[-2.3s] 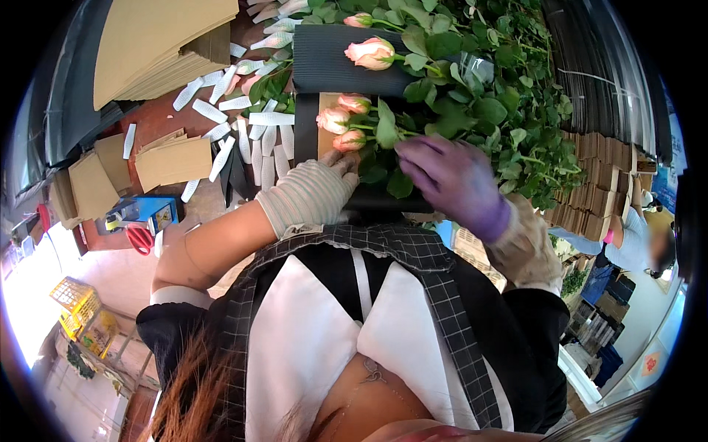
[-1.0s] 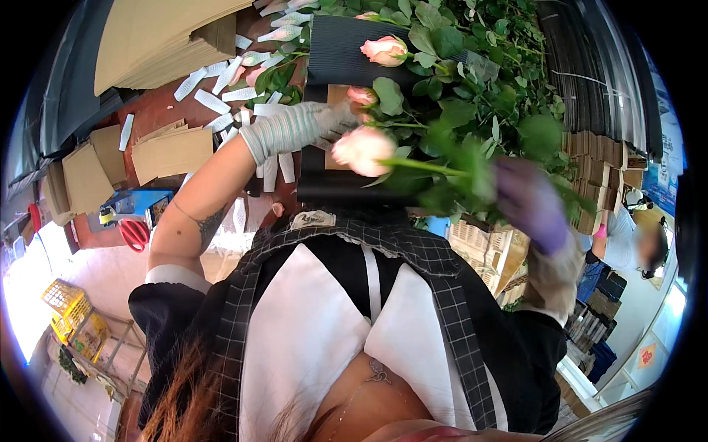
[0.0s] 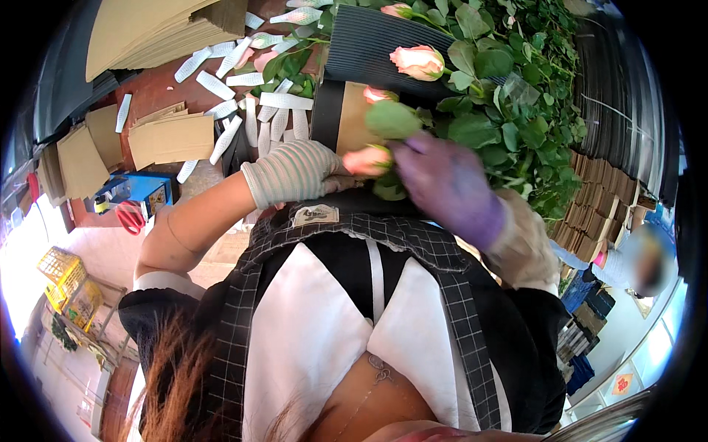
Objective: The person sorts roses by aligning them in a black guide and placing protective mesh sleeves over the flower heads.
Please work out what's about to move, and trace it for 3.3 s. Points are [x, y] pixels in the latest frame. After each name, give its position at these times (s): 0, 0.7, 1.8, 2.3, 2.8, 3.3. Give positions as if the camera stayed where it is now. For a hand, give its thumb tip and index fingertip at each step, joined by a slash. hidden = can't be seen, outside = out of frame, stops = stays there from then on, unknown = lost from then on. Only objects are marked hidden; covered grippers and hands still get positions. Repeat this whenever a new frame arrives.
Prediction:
large pink rose: [420, 62] [420, 62] [394, 93] [576, 87] [359, 116] hidden
pink rose with leafy stem: [368, 161] [353, 176] stops
left hand: [349, 186]/[354, 175] [344, 166]/[353, 148] [364, 162]/[369, 121] [357, 155]/[365, 129] [360, 158]/[370, 132] [352, 169]/[368, 137]
right hand: [412, 165]/[412, 159] [410, 115]/[411, 104] [392, 143]/[380, 126] [557, 131]/[564, 105] [413, 128]/[386, 111] [469, 68]/[466, 43]

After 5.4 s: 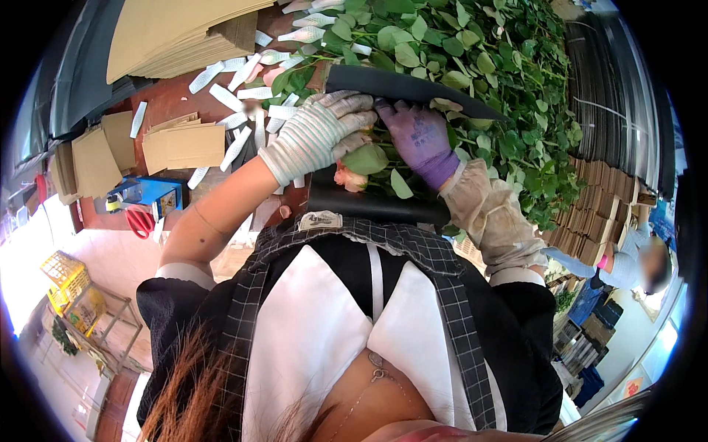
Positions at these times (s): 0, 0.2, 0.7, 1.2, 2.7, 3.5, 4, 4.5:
black corrugated wrapping sheet: [387, 201] [387, 201] [387, 201] [387, 201] [374, 144] [376, 144] [397, 139] [390, 140]
small brown cardboard piece: [184, 148] [184, 148] [184, 148] [184, 148] [184, 148] [172, 130] [357, 141] [365, 136]
left hand: [358, 138]/[372, 116] [346, 137]/[356, 116] [328, 164]/[331, 149] [342, 167]/[346, 148] [208, 162]/[199, 116] [185, 140]/[177, 92] [342, 108]/[341, 108] [328, 106]/[320, 101]
right hand: [396, 118]/[382, 99] [379, 142]/[370, 121] [386, 159]/[391, 143] [377, 156]/[388, 151] [364, 178]/[359, 125] [369, 179]/[366, 125] [379, 163]/[380, 112] [357, 166]/[363, 116]

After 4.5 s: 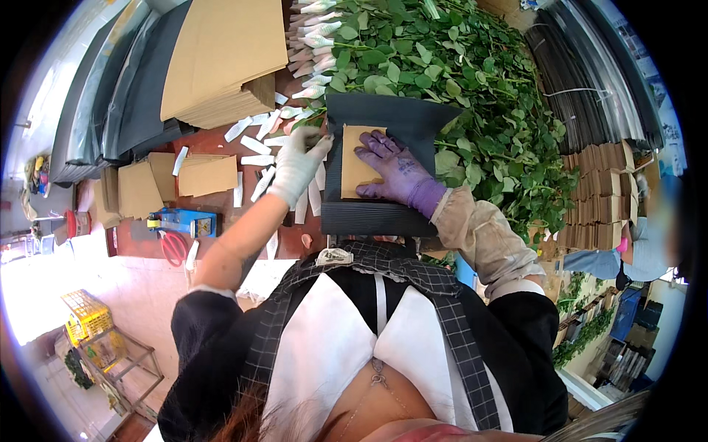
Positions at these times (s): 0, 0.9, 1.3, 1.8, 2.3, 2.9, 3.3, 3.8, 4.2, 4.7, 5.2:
small pink rosebud with stem: [356, 138] [356, 138] [356, 138] [356, 138] [356, 138] [360, 139] [532, 87] [609, 317] hidden hidden hidden
black corrugated wrapping sheet: [385, 164] [381, 168] [383, 164] [382, 163] [389, 202] [386, 206] [386, 206] [386, 206] [387, 208] [387, 200] [390, 205]
small brown cardboard piece: [364, 162] [362, 164] [365, 163] [368, 168] [388, 238] [375, 245] [375, 245] [375, 245] [375, 245] hidden hidden
left hand: [334, 143]/[327, 142] [341, 164]/[342, 165] [346, 162]/[335, 159] [349, 159]/[341, 161] [347, 217]/[357, 196] [378, 176]/[372, 152] [374, 180]/[370, 153] [331, 212]/[340, 206] [310, 232]/[333, 199] [311, 206]/[334, 209] [303, 216]/[327, 210]
right hand: [362, 188]/[362, 149] [361, 194]/[361, 151] [363, 191]/[363, 151] [372, 185]/[374, 145] [502, 164]/[505, 133] [396, 153]/[384, 136] [570, 112]/[565, 90] [569, 290]/[583, 277] [489, 289]/[484, 268] [423, 102]/[409, 96] [362, 90]/[359, 88]

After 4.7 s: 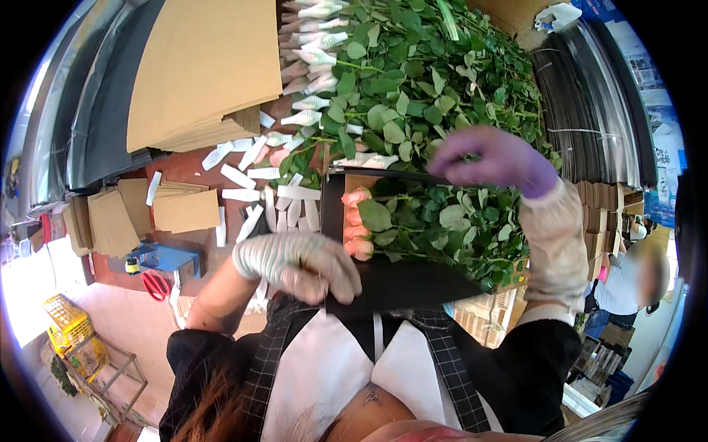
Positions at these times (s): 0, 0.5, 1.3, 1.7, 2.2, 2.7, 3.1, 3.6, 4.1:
peach-pink rose: hidden hidden [377, 48] [481, 4] [467, 111] [535, 149] [441, 183] [356, 182] [355, 183]
white mesh sleeve: hidden hidden [289, 64] outside [407, 100] [284, 145] [212, 184] stops
left hand: [323, 301]/[344, 294] [312, 305]/[336, 295] [327, 36]/[349, 64] [385, 82]/[389, 94] [442, 130]/[447, 16] [220, 62]/[190, 51] [374, 231]/[376, 203] [370, 236]/[374, 214] [324, 212]/[329, 197]
right hand: [448, 171]/[431, 155] [362, 116]/[357, 112] [465, 130]/[459, 96] [494, 32]/[495, 8] [495, 112]/[502, 62] [546, 162]/[552, 136] [480, 192]/[471, 176] [396, 195]/[379, 179] [386, 221]/[377, 203]

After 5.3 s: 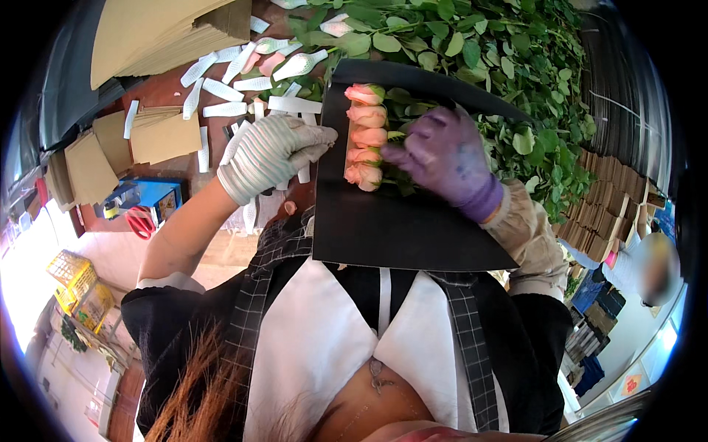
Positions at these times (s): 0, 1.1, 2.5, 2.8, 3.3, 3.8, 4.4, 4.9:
black corrugated wrapping sheet: [404, 215] [404, 215] [404, 215] [404, 215] [404, 215] [414, 145] [418, 122] [381, 143]
small brown cardboard piece: hidden hidden hidden hidden hidden [346, 155] [349, 133] [418, 156]
left hand: [325, 154]/[337, 140] [350, 152]/[356, 141] [315, 126]/[323, 107] [359, 153]/[377, 131] [367, 167]/[383, 126] [348, 128]/[370, 111] [331, 117]/[336, 116] [357, 117]/[357, 123]
right hand: [395, 155]/[401, 143] [395, 128]/[401, 122] [386, 164]/[392, 156] [384, 164]/[394, 155] [426, 169]/[432, 155] [432, 240]/[406, 211] [363, 150]/[382, 101] [430, 173]/[425, 160]

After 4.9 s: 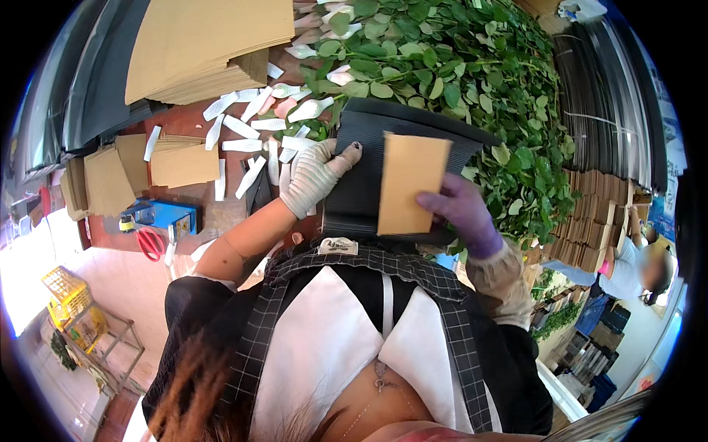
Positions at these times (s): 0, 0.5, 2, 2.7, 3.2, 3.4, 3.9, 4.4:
black corrugated wrapping sheet: [382, 171] [400, 165] [413, 172] stops
small brown cardboard piece: [412, 185] [383, 170] [385, 173] stops
rose in white mesh sleeve: hidden hidden hidden [405, 55] [665, 128] [664, 138] [648, 112] [671, 166]
rose in white mesh sleeve: [311, 109] [311, 109] [307, 90] [312, 117] [348, 132] [340, 132] [280, 104] hidden
left hand: [361, 153]/[360, 159] [349, 140]/[353, 151] [375, 214]/[388, 184] [440, 33]/[424, 56] [310, 19]/[298, 31] [396, 77]/[374, 102] [280, 85]/[291, 68] [421, 80]/[407, 73]
right hand: [423, 197]/[418, 188] [384, 205]/[391, 164] [451, 27]/[433, 8] [426, 80]/[410, 34] unknown

